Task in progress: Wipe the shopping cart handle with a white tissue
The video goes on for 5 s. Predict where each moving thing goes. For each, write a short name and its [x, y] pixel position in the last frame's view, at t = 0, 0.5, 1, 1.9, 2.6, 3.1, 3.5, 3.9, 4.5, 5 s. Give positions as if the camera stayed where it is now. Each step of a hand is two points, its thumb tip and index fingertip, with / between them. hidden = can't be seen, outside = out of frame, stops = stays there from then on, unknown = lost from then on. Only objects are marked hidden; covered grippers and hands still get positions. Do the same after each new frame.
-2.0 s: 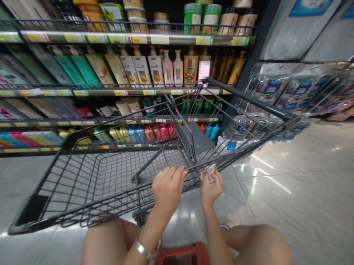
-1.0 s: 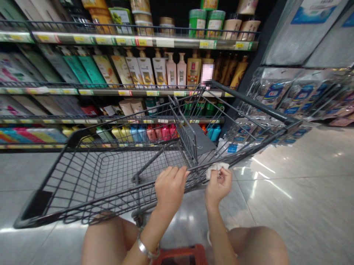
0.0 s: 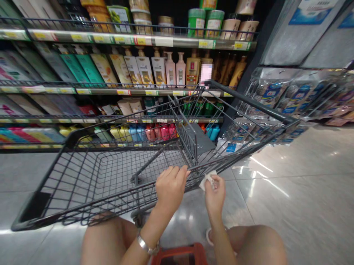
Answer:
white tissue: [208, 180] [215, 168] [201, 177] [196, 179] [206, 175] [204, 173] [197, 179] [193, 181] [203, 173] [190, 183]
left hand: [189, 171]/[186, 169] [189, 171]/[186, 169] [189, 171]/[186, 170] [185, 176]/[186, 168] [150, 183]/[152, 180] [150, 182]/[150, 182] [150, 184]/[150, 183] [151, 184]/[150, 182] stops
right hand: [208, 180]/[211, 177] [212, 168]/[217, 165] [201, 178]/[202, 175] [199, 179]/[199, 175] [208, 176]/[210, 173] [205, 174]/[208, 170] [198, 179]/[200, 176] [193, 185]/[192, 181] [202, 176]/[203, 172] [191, 185]/[188, 183]

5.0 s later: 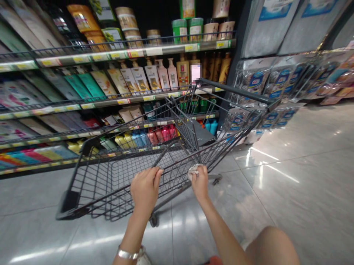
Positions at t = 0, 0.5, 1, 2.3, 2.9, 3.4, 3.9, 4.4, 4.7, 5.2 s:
white tissue: [195, 171] [203, 166] [200, 165] [182, 170] [192, 179] [185, 174] [182, 188] [199, 173] [195, 173] [185, 181]
left hand: [162, 170]/[160, 171] [163, 172]/[161, 173] [164, 175]/[162, 175] [165, 175]/[164, 175] [165, 175]/[164, 176] stops
right hand: [196, 172]/[192, 170] [205, 169]/[205, 166] [199, 170]/[200, 164] [184, 179]/[177, 173] [193, 182]/[191, 181] [184, 177]/[183, 173] [181, 191]/[181, 184] [198, 176]/[206, 168] [193, 175]/[194, 171] [185, 181]/[186, 180]

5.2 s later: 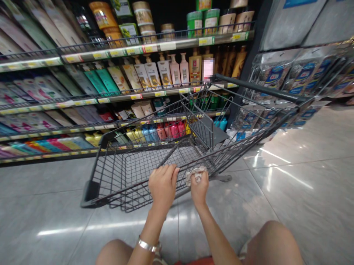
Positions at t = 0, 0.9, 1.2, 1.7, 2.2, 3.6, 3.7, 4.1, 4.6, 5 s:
white tissue: [195, 174] [199, 179] [203, 170] [201, 170] [196, 171] [192, 175] [190, 176] [191, 177] [193, 182] [194, 180]
left hand: [178, 168]/[177, 170] [178, 168]/[177, 169] [178, 168]/[177, 168] [178, 168]/[177, 170] [178, 168]/[177, 169] [178, 169]/[177, 171] [178, 168]/[177, 170] [177, 172]/[177, 168] [159, 184]/[160, 174] [155, 185]/[156, 180]
right hand: [195, 174]/[196, 174] [200, 180]/[202, 178] [206, 170]/[209, 165] [196, 175]/[201, 167] [192, 176]/[194, 171] [192, 179]/[190, 174] [192, 181]/[189, 176] [193, 185]/[189, 178] [196, 184]/[192, 181] [193, 178]/[193, 175]

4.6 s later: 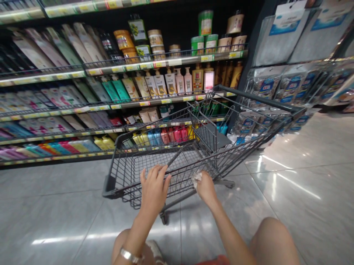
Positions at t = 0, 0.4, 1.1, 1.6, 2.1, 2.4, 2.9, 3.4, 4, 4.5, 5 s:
white tissue: [197, 178] [198, 175] [190, 181] [192, 183] [188, 192] [191, 188] [187, 185] [186, 183] [194, 179] [191, 181] [186, 183]
left hand: [169, 175]/[169, 168] [165, 176]/[165, 173] [167, 177]/[166, 175] stops
right hand: [199, 180]/[195, 177] [197, 172]/[197, 171] [192, 187]/[189, 181] [193, 191]/[192, 183] [187, 192]/[187, 186] [191, 184]/[196, 182] [184, 188]/[193, 177] [184, 184]/[185, 180] [191, 179]/[191, 178] [189, 179]/[187, 178] [186, 186]/[184, 182]

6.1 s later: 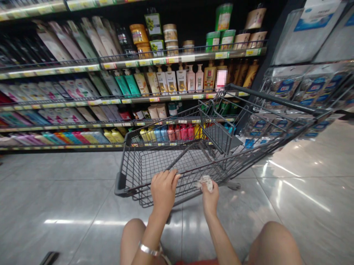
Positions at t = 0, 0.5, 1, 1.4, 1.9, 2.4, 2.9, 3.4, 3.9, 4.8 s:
white tissue: [205, 183] [211, 178] [208, 180] [229, 175] [198, 184] [195, 187] [194, 186] [206, 175] [160, 191] [218, 171]
left hand: [179, 174]/[177, 173] [181, 174]/[178, 174] [181, 174]/[178, 174] [181, 174]/[178, 174] [182, 173]/[179, 172] [177, 178]/[177, 170] [157, 182]/[158, 177] [158, 182]/[159, 179] [152, 184]/[159, 178] [153, 183]/[159, 179]
right hand: [204, 182]/[208, 180] [208, 180]/[211, 173] [208, 180]/[207, 179] [226, 171]/[231, 169] [197, 183]/[197, 180] [196, 185]/[196, 182] [194, 185]/[195, 184] [205, 176]/[206, 170] [162, 192]/[158, 185] [219, 171]/[218, 165]

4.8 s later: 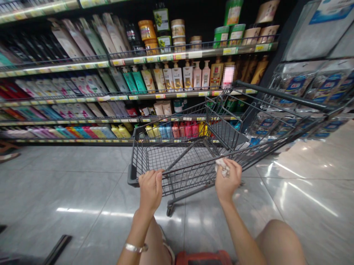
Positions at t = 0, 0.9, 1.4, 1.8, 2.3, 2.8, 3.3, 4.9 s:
white tissue: [222, 166] [186, 182] [189, 185] [182, 179] [189, 183] [187, 192] [189, 195] [183, 192]
left hand: [159, 174]/[165, 172] [161, 174]/[165, 172] [166, 174]/[166, 173] [167, 174]/[166, 174] [170, 177]/[169, 166] [175, 177]/[173, 170] [175, 177]/[174, 170] [170, 177]/[174, 167]
right hand: [223, 166]/[223, 160] [188, 186]/[183, 181] [189, 182]/[191, 184] [182, 176]/[186, 179] [191, 184]/[194, 184] [186, 186]/[191, 191] [188, 190]/[194, 193] [183, 186]/[188, 192]

